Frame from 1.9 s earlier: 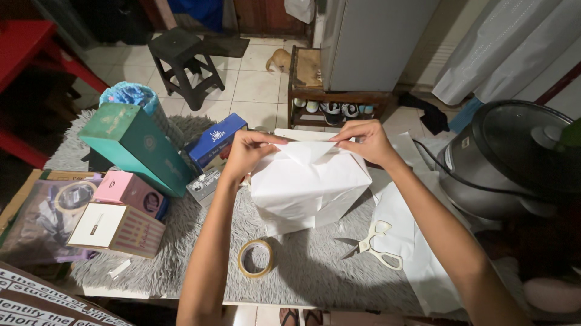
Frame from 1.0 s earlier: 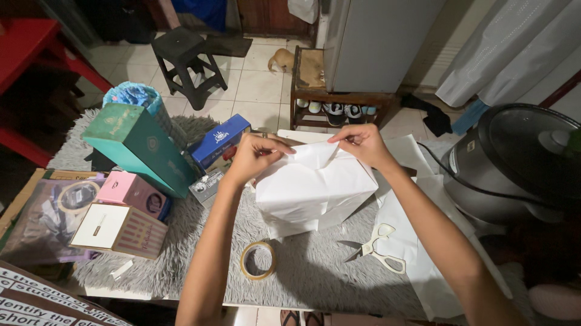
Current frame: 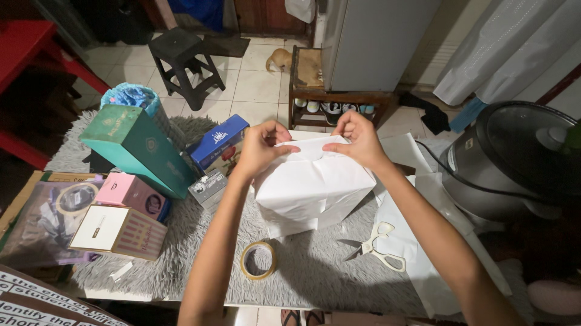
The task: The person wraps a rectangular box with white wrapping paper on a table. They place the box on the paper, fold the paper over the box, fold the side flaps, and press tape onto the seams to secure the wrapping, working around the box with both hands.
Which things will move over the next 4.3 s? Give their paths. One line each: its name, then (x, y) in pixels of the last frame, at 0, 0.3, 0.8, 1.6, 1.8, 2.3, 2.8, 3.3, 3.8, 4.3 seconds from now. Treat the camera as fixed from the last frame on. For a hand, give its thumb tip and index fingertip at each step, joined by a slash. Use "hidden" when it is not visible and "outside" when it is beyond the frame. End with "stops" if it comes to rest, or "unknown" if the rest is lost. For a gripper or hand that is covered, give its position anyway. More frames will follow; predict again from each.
left hand: (296, 153)/(290, 138) (288, 156)/(300, 141) (281, 150)/(297, 146) (301, 147)/(298, 138) (300, 147)/(300, 139) (307, 144)/(301, 141) (295, 154)/(291, 148) (296, 161)/(293, 157) (296, 180)/(299, 173) (305, 193)/(301, 183)
right hand: (325, 148)/(339, 134) (334, 148)/(331, 136) (339, 144)/(334, 141) (328, 144)/(333, 137) (327, 144)/(325, 137) (318, 145)/(320, 139) (328, 143)/(329, 138) (333, 156)/(331, 151) (334, 162)/(329, 163) (334, 176)/(330, 176)

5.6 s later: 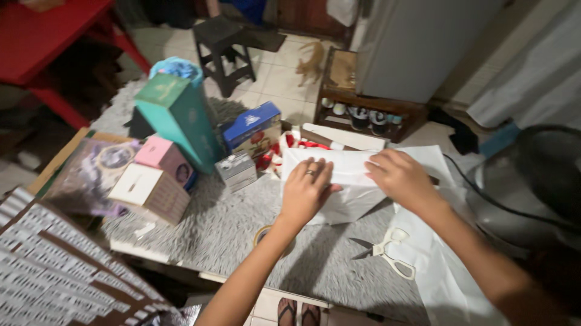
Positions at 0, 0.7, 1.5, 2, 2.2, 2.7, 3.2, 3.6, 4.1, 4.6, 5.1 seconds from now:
box wrapped in white paper: (341, 183) (345, 182) (345, 174) (346, 175) (344, 175) (343, 174) (337, 177) (332, 183) (335, 187) (335, 196) (328, 202)
roll of clear yellowish tape: (271, 241) (271, 241) (271, 241) (271, 241) (271, 241) (271, 241) (271, 241) (282, 244) (346, 125) (344, 136) (336, 148)
left hand: (339, 187)/(330, 163) (343, 183)/(333, 158) (344, 179)/(344, 158) (343, 182)/(341, 159) (344, 181)/(342, 160) (341, 182)/(341, 160) (331, 201)/(324, 181) (291, 262)/(288, 246) (349, 144)/(347, 129) (343, 156)/(339, 140) (344, 156)/(344, 142)
right hand: (372, 177)/(370, 166) (372, 173)/(371, 170) (349, 191)/(356, 156) (346, 191)/(367, 155) (347, 189)/(366, 159) (343, 191)/(360, 159) (341, 188)/(347, 154) (339, 189)/(348, 155) (338, 192)/(350, 161) (338, 139)/(344, 112) (333, 144)/(334, 124)

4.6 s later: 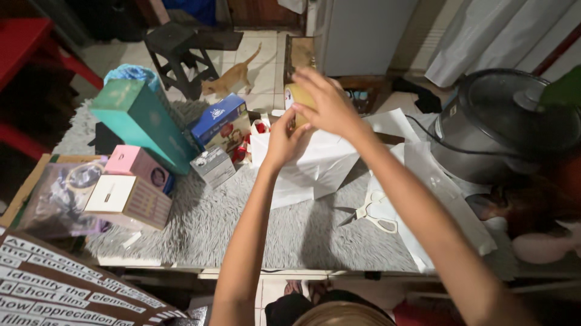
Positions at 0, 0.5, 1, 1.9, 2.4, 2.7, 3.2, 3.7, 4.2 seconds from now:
roll of clear yellowish tape: (300, 102) (291, 123) (292, 130) (296, 130) (306, 125) (307, 121) (309, 123) (298, 116) (296, 118)
right hand: (298, 109)/(298, 83) (294, 114)/(291, 94) (294, 119)/(288, 98) (295, 121)/(290, 103) (299, 114)/(289, 89) (301, 112)/(293, 92) (300, 113)/(288, 91) (298, 117)/(279, 88) (298, 116)/(281, 87)

